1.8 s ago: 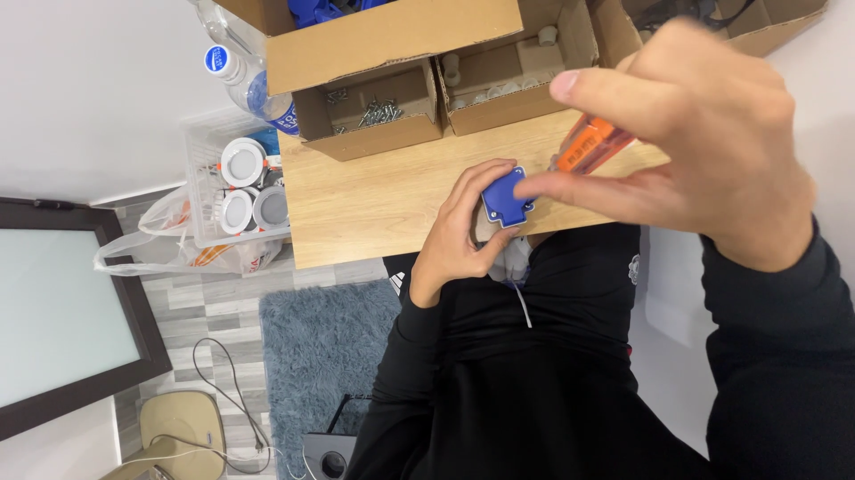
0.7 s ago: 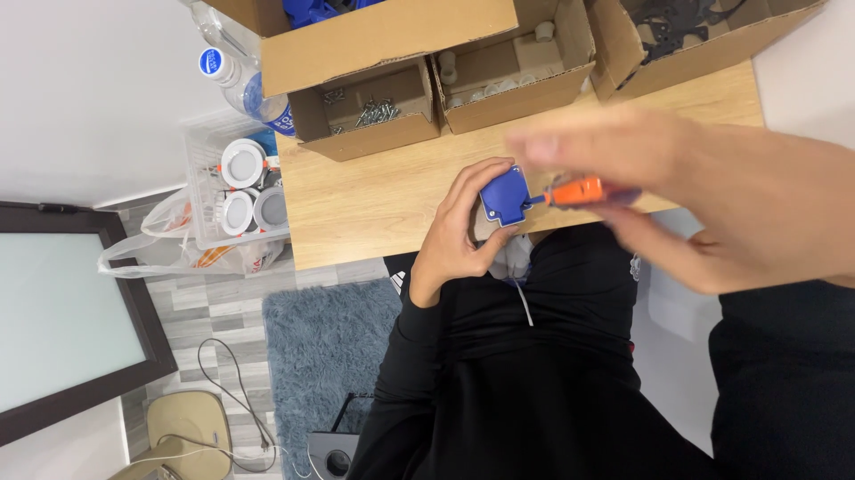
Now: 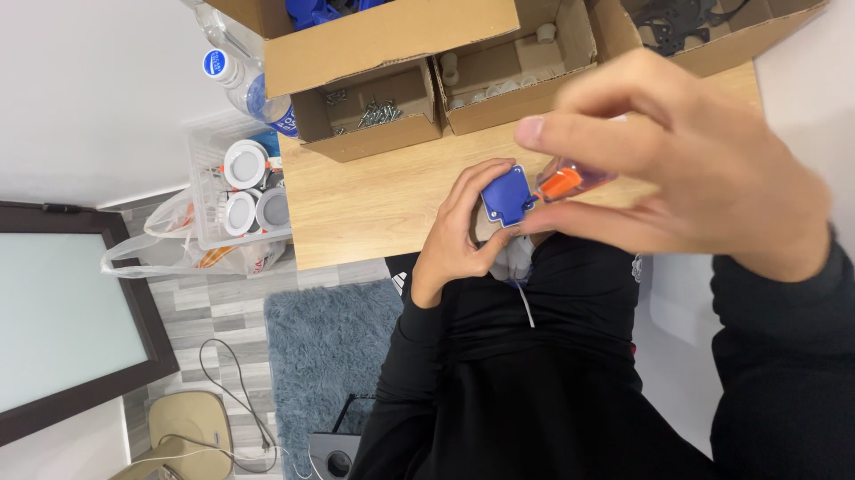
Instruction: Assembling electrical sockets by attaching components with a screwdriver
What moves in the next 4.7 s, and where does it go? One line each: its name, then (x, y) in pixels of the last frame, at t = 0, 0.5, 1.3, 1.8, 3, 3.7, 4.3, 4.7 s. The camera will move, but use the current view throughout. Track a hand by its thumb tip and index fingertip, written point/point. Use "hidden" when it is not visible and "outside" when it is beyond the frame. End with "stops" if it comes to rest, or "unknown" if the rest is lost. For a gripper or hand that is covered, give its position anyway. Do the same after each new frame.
orange-handled screwdriver: (561, 181) (575, 147) (663, 94) (574, 143) (563, 156) stops
left hand: (515, 233)/(511, 167) (528, 231)/(505, 166) (531, 228)/(494, 151) (534, 207)/(493, 161) (522, 224)/(497, 164) (518, 233)/(497, 175) (504, 219)/(515, 178) (529, 222)/(501, 154)
right hand: (527, 220)/(527, 134) (542, 175)/(583, 83) (695, 79)/(775, 26) (622, 154)/(640, 124) (600, 178)/(606, 157) (609, 173)/(615, 154) (530, 202)/(521, 159) (529, 217)/(527, 136)

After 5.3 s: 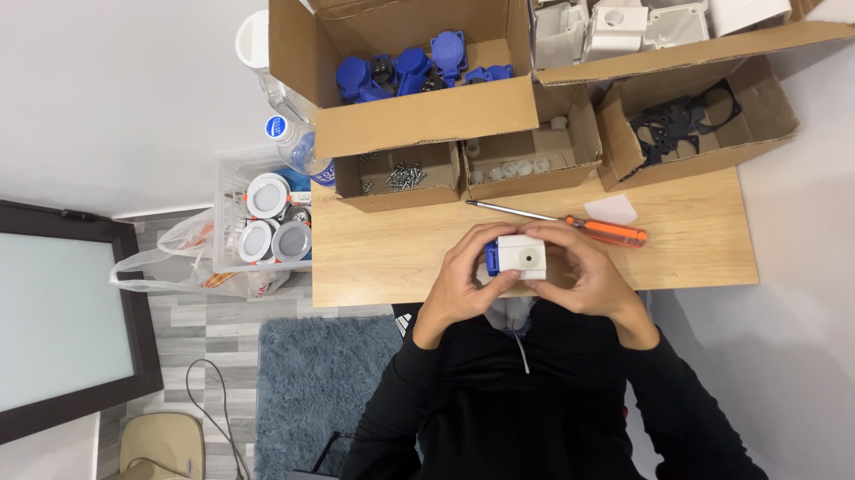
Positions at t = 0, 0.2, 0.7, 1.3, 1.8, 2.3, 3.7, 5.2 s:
left hand: (523, 274)/(516, 228) (525, 278)/(516, 227) (519, 277)/(506, 222) (518, 275)/(505, 222) (530, 286)/(518, 236) (529, 286)/(514, 227) (524, 279)/(511, 229) (526, 278)/(505, 216)
right hand: (526, 284)/(528, 229) (528, 282)/(533, 212) (524, 290)/(532, 220) (528, 278)/(534, 229) (533, 283)/(537, 222) (531, 283)/(536, 218) (531, 276)/(534, 216) (531, 283)/(535, 223)

